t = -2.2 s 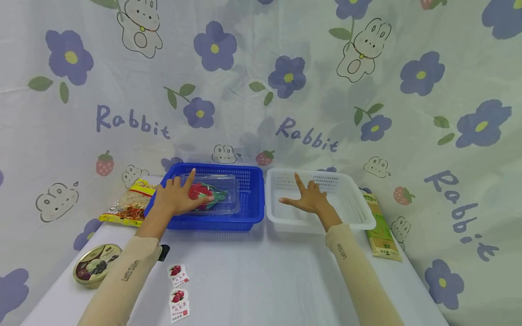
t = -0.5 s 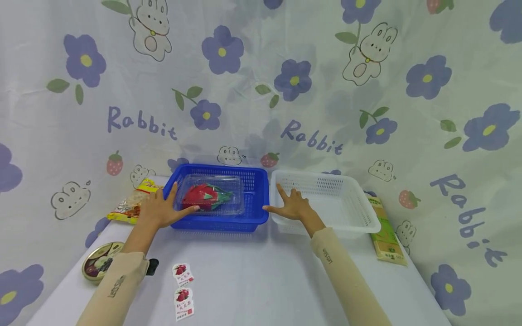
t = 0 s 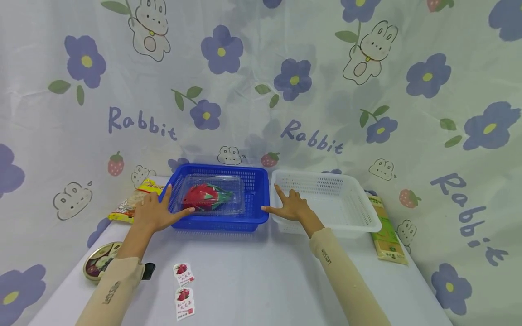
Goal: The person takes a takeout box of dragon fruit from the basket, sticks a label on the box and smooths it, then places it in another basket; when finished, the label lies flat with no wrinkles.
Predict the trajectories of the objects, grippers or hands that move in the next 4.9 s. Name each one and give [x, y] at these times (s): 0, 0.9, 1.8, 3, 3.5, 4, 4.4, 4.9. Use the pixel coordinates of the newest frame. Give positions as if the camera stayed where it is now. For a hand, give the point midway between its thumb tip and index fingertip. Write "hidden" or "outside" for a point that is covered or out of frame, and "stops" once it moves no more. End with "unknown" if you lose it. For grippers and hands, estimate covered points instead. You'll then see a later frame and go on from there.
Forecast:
right hand: [265, 198] [258, 199] [246, 195] [232, 200] [231, 202] [229, 201] stops

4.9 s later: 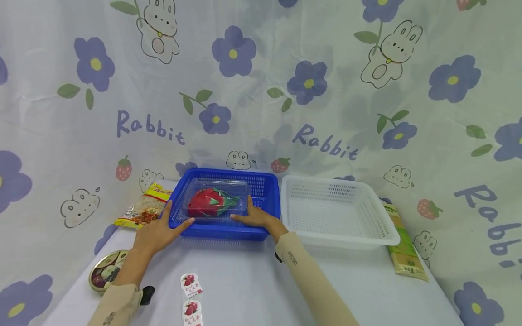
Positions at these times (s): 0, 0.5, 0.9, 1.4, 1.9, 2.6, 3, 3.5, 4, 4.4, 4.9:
clear takeout box of dragon fruit: [214, 200] [213, 199] [213, 197] [214, 197] [215, 197] [217, 196] [219, 195] [222, 192] [224, 193] stops
left hand: [171, 213] [171, 213] [172, 213] [171, 213] [172, 214] [172, 214] [172, 214] [171, 214] [171, 214] [170, 213] [180, 202]
right hand: [235, 206] [234, 201] [236, 193] [238, 195] [239, 195] [243, 195] [245, 194] [249, 192] [251, 193] stops

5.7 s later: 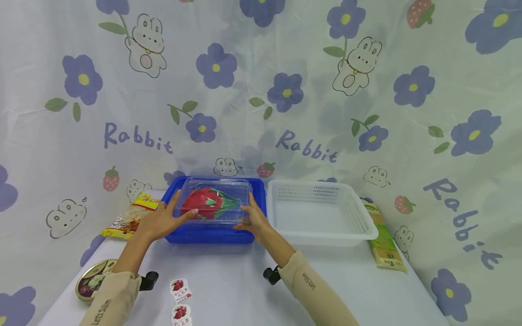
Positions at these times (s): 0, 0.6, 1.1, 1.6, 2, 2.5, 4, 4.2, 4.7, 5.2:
clear takeout box of dragon fruit: [213, 202] [215, 201] [217, 201] [217, 204] [218, 208] [223, 214] [230, 239] [231, 243] [237, 254] [242, 263]
left hand: [178, 203] [180, 202] [182, 202] [181, 204] [184, 208] [188, 215] [192, 245] [193, 250] [199, 263] [204, 272]
right hand: [241, 201] [243, 200] [246, 201] [247, 204] [251, 209] [257, 217] [268, 240] [269, 244] [276, 257] [278, 265]

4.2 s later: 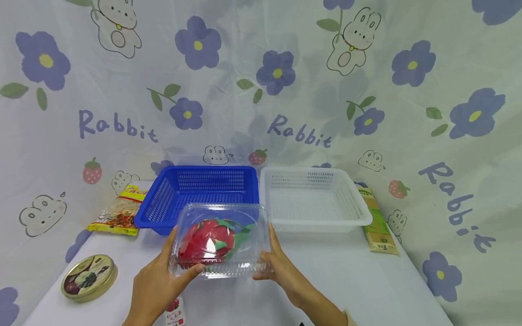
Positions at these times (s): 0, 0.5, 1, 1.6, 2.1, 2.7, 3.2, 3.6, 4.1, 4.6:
clear takeout box of dragon fruit: [220, 239] [236, 235] [242, 233] [236, 235] [235, 238] [238, 237] [230, 247] stops
backing strip with a dragon fruit label: [175, 313] [175, 313] [175, 313] [175, 313] [175, 313] [175, 313] [175, 313] [175, 313] [175, 313] [164, 308]
left hand: [180, 247] [187, 260] [193, 268] [196, 274] [198, 273] [195, 280] [151, 291] [156, 288] [161, 292] [162, 295]
right hand: [260, 238] [267, 250] [270, 259] [270, 263] [268, 263] [270, 264] [284, 258] stops

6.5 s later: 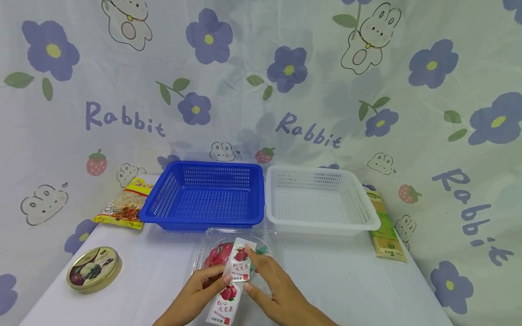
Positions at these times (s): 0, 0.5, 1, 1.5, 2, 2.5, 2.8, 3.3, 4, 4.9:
dragon fruit label sticker: [241, 261] [244, 267] [244, 275] [245, 282] [246, 278] [242, 276] [242, 279] [243, 279] [244, 271] [248, 250]
backing strip with a dragon fruit label: [225, 303] [231, 311] [229, 312] [236, 313] [243, 309] [245, 305] [243, 304] [241, 305] [245, 306] [223, 309]
left hand: [227, 278] [232, 288] [233, 291] [237, 290] [240, 290] [235, 291] [236, 290] [237, 290] [237, 288] [212, 294]
right hand: [241, 270] [237, 277] [235, 280] [234, 283] [239, 279] [237, 279] [236, 282] [237, 282] [236, 278] [251, 246]

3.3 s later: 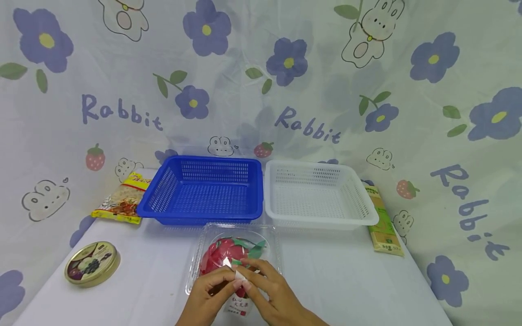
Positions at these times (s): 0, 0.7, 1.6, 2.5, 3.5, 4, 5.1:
dragon fruit label sticker: [241, 275] [242, 268] [246, 247] [239, 242] [239, 245] stops
backing strip with a dragon fruit label: [239, 302] [243, 303] [220, 305] [172, 285] [167, 300] [171, 306] [171, 306]
left hand: [235, 286] [235, 284] [211, 289] [162, 270] [158, 282] [163, 277] [191, 260]
right hand: [235, 279] [234, 274] [250, 243] [230, 252] [236, 241] [233, 246] [227, 246]

